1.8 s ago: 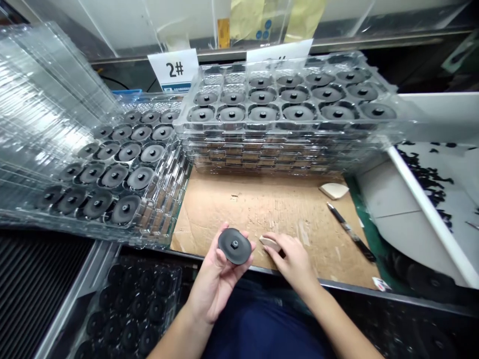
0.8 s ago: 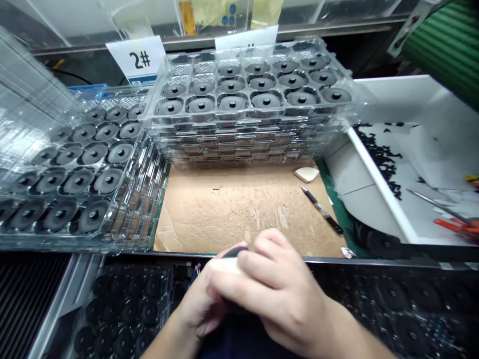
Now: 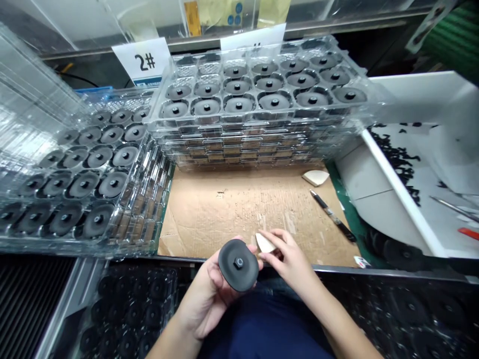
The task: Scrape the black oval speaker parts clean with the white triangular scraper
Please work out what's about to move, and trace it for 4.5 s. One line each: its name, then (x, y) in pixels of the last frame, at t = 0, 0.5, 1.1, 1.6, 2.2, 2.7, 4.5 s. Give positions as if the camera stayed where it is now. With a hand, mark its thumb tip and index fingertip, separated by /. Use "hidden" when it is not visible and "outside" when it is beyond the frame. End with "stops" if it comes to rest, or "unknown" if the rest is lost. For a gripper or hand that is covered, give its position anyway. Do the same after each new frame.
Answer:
black oval speaker part: (238, 264) (239, 255) (242, 270) (240, 281) (241, 269) (238, 275) (242, 295)
white triangular scraper: (265, 243) (274, 243) (258, 288) (271, 239) (242, 281) (238, 269) (233, 267)
left hand: (223, 270)/(240, 242) (229, 263)/(235, 234) (239, 291)/(238, 243) (244, 292)/(243, 247) (245, 276)/(244, 247) (234, 281)/(236, 242) (253, 291)/(252, 264)
right hand: (264, 250)/(258, 235) (272, 243)/(263, 232) (264, 287)/(245, 288) (273, 235)/(261, 229) (280, 280)/(248, 279) (272, 265)/(246, 258) (254, 264)/(229, 270)

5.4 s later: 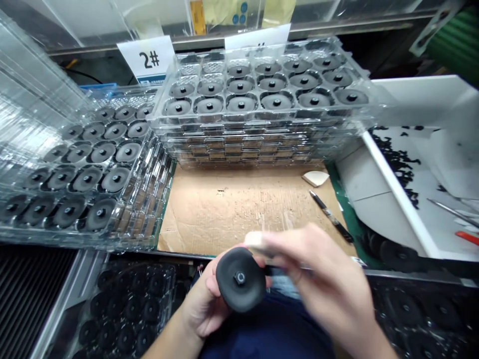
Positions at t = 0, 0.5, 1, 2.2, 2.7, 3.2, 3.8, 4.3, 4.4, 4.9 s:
black oval speaker part: (240, 279) (236, 280) hidden (240, 258) (239, 282) (244, 281) (237, 256) (251, 289) (247, 268) (247, 287)
white triangular scraper: (258, 242) (247, 259) (217, 241) (218, 254) (263, 233) (272, 255) (273, 258) (239, 263) (231, 279) (245, 246)
right hand: (273, 246)/(256, 235) (249, 263)/(226, 264) (246, 268)/(226, 252) (248, 281)/(226, 261) (276, 238)/(256, 229) (274, 252)/(265, 242) (276, 253)/(267, 246) (257, 283)/(234, 267) (260, 291)/(237, 272) (268, 255)/(243, 252)

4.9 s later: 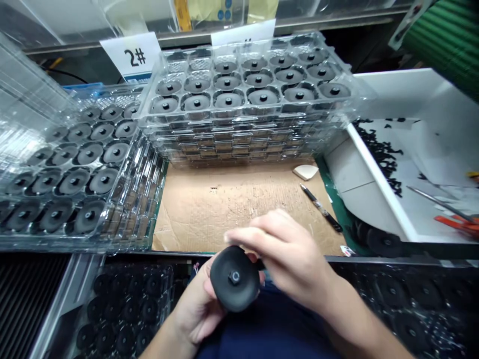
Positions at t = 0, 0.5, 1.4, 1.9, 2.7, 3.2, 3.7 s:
black oval speaker part: (235, 278) (234, 277) (233, 274) (202, 260) (163, 243) (183, 259) (221, 270)
white triangular scraper: (232, 238) (281, 235) (225, 252) (196, 284) (177, 267) (223, 254) (214, 252)
left hand: (240, 283)/(243, 249) (229, 287)/(237, 245) (220, 289)/(234, 242) unknown
right hand: (254, 246)/(230, 244) (274, 241)/(263, 225) (250, 265)/(223, 259) (210, 270)/(194, 273) (158, 258)/(142, 253) (206, 258)/(191, 248) (229, 246)/(208, 250)

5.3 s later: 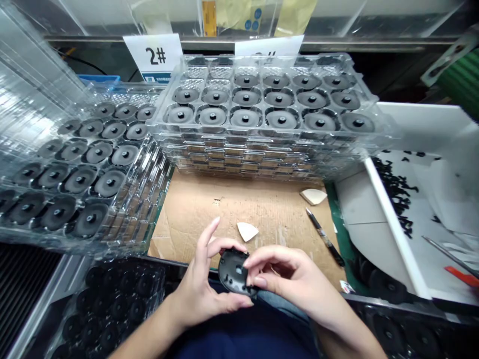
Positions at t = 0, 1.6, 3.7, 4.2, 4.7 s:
black oval speaker part: (237, 272) (54, 87) hidden hidden (80, 110)
left hand: (246, 301)/(216, 219) (47, 74)/(47, 94) unknown

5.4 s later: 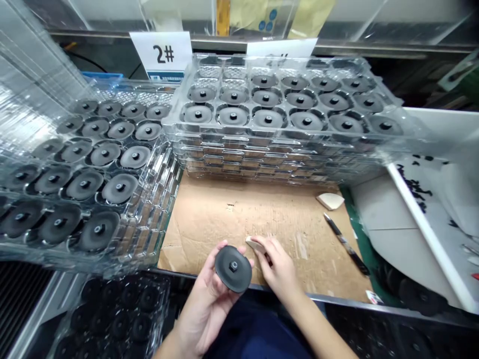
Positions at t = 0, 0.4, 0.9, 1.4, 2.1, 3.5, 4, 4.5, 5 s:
white triangular scraper: (255, 244) (252, 297) (309, 344) (292, 296) (281, 267) (282, 306) (286, 318) outside (274, 285)
black oval speaker part: (233, 268) (253, 277) (279, 351) outside (265, 322) (274, 350) outside outside (272, 325)
left hand: (217, 274)/(225, 246) (245, 290)/(248, 252) outside/(265, 290) outside/(297, 353) (242, 331)/(253, 278) (246, 356)/(269, 293) outside/(291, 317) outside/(282, 309) (249, 327)/(262, 279)
right hand: (259, 248)/(251, 239) (273, 318)/(249, 291) outside/(302, 352) outside (289, 273)/(281, 261) (291, 306)/(277, 291) (313, 344)/(278, 330) outside (286, 298)/(275, 293)

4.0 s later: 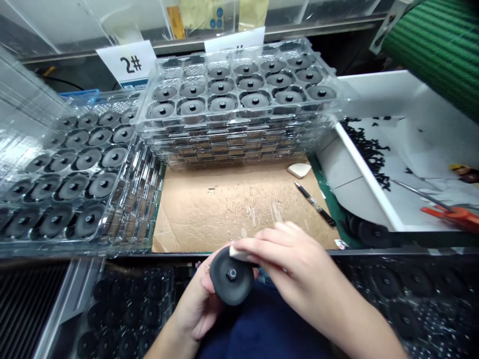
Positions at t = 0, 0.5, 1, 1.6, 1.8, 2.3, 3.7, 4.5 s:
white triangular scraper: (241, 252) (206, 277) (250, 243) (214, 233) (255, 270) (268, 238) (250, 227) (203, 251)
black oval speaker part: (231, 275) (225, 299) (224, 253) (225, 249) (231, 256) (231, 259) (220, 250) hidden
left hand: (220, 273)/(241, 248) (225, 268)/(237, 246) (202, 254)/(221, 228) (229, 260)/(227, 228) (224, 272)/(224, 229) (207, 264)/(232, 231) (208, 264)/(216, 226) unknown
right hand: (242, 252)/(225, 253) (237, 277)/(212, 282) (254, 247)/(245, 246) (237, 260)/(215, 244) (259, 272)/(237, 268) (270, 236)/(259, 231) (254, 225)/(243, 221) (228, 260)/(204, 248)

